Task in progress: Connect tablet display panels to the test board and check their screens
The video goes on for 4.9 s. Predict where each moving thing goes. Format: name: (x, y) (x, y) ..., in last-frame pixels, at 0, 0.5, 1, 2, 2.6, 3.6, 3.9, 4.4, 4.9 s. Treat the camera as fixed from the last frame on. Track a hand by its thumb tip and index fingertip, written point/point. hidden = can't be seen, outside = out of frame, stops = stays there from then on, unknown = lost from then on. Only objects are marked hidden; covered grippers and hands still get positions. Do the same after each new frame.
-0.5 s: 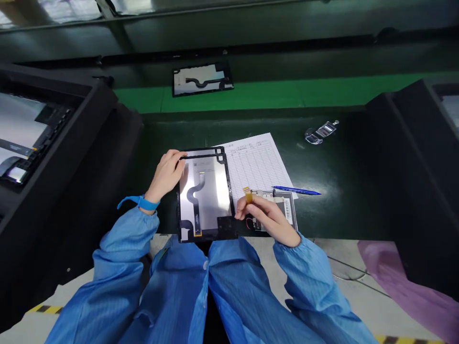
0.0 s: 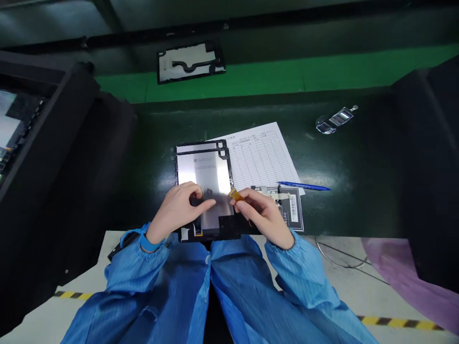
orange test ribbon cable: (237, 196) (227, 202) (232, 206) stops
left hand: (212, 197)/(199, 203) (210, 198)/(207, 211) (214, 197)/(211, 202) (212, 198)/(209, 204) (213, 200)/(210, 204) (217, 203)/(216, 207) stops
right hand: (235, 201)/(232, 205) (228, 203)/(223, 207) (226, 204)/(225, 208) (226, 203)/(224, 209) (225, 204)/(224, 209) (225, 205)/(225, 211) (225, 206)/(225, 211) stops

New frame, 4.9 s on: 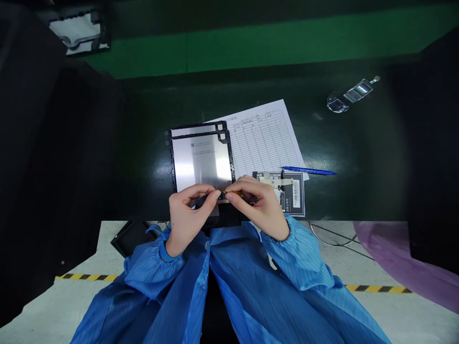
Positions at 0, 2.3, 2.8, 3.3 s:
tablet display panel with black flex cable: (204, 180) hidden hidden (211, 196)
right hand: (225, 193)/(222, 198) (294, 180)/(287, 176) (288, 179)/(282, 174) (254, 212)/(259, 172)

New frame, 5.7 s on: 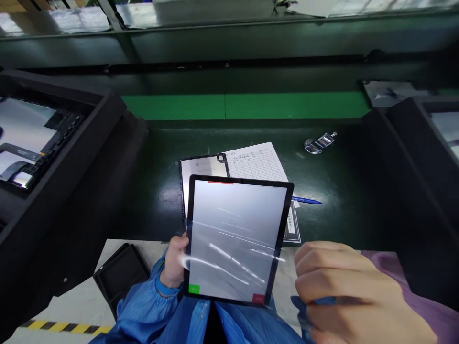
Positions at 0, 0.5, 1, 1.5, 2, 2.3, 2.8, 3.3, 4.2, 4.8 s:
tablet display panel with black flex cable: hidden (233, 228) (237, 251) (243, 254) (245, 246) (243, 244) (247, 242) (227, 224) hidden hidden
right hand: (321, 328)/(314, 332) (265, 208)/(268, 220) (273, 186)/(262, 161) (273, 164)/(251, 159) (265, 164)/(246, 159) (266, 165)/(248, 159) (274, 165)/(253, 158) (307, 168)/(283, 192) (286, 209)/(279, 206) (267, 217)/(259, 214)

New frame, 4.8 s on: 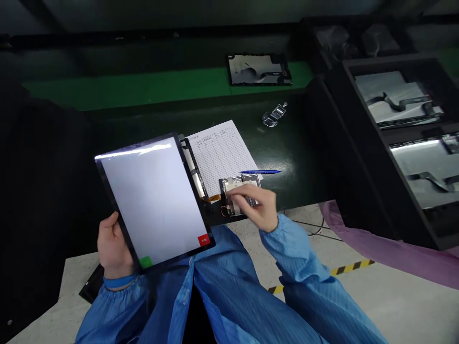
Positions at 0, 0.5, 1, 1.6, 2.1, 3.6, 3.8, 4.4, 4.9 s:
tablet display panel with black flex cable: hidden (169, 217) (165, 211) (168, 211) (167, 211) outside outside outside hidden
tablet display panel with black flex cable: (195, 174) (195, 174) (195, 174) (195, 174) (195, 174) (195, 174) (195, 174) (165, 185) (169, 179)
orange test ribbon cable: (214, 199) (214, 199) (214, 199) (204, 208) (202, 205) (198, 202) (198, 202) (198, 202) (226, 194)
right hand: (232, 195)/(225, 194) (197, 188)/(181, 189) (195, 197)/(183, 197) (204, 209)/(203, 210) (199, 203)/(199, 207) (41, 53)/(53, 52) (43, 26)/(54, 15) (217, 183)/(213, 177) (212, 195)/(206, 196)

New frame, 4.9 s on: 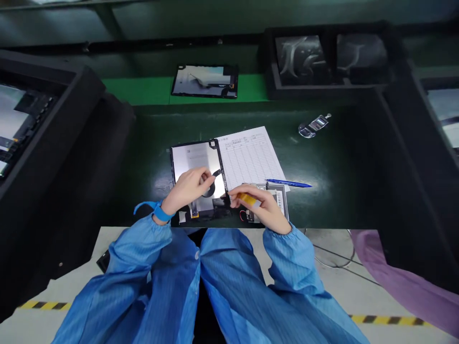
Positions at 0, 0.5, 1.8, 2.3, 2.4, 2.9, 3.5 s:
orange test ribbon cable: (247, 199) (230, 191) (232, 196) stops
left hand: (214, 178)/(211, 182) (218, 182)/(218, 191) (215, 190)/(217, 194) stops
right hand: (237, 197)/(230, 197) (232, 191)/(229, 193) (225, 193)/(224, 197) stops

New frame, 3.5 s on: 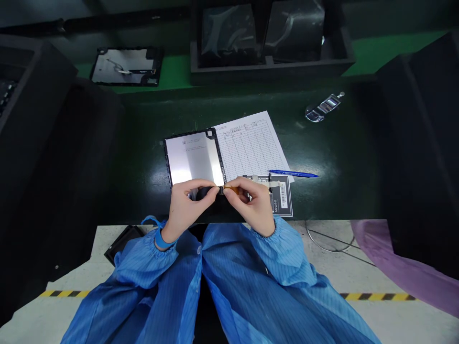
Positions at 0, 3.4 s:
orange test ribbon cable: (232, 189) (223, 184)
left hand: (216, 187)/(219, 190) (152, 217)/(154, 199)
right hand: (225, 188)/(223, 194) (216, 221)/(211, 207)

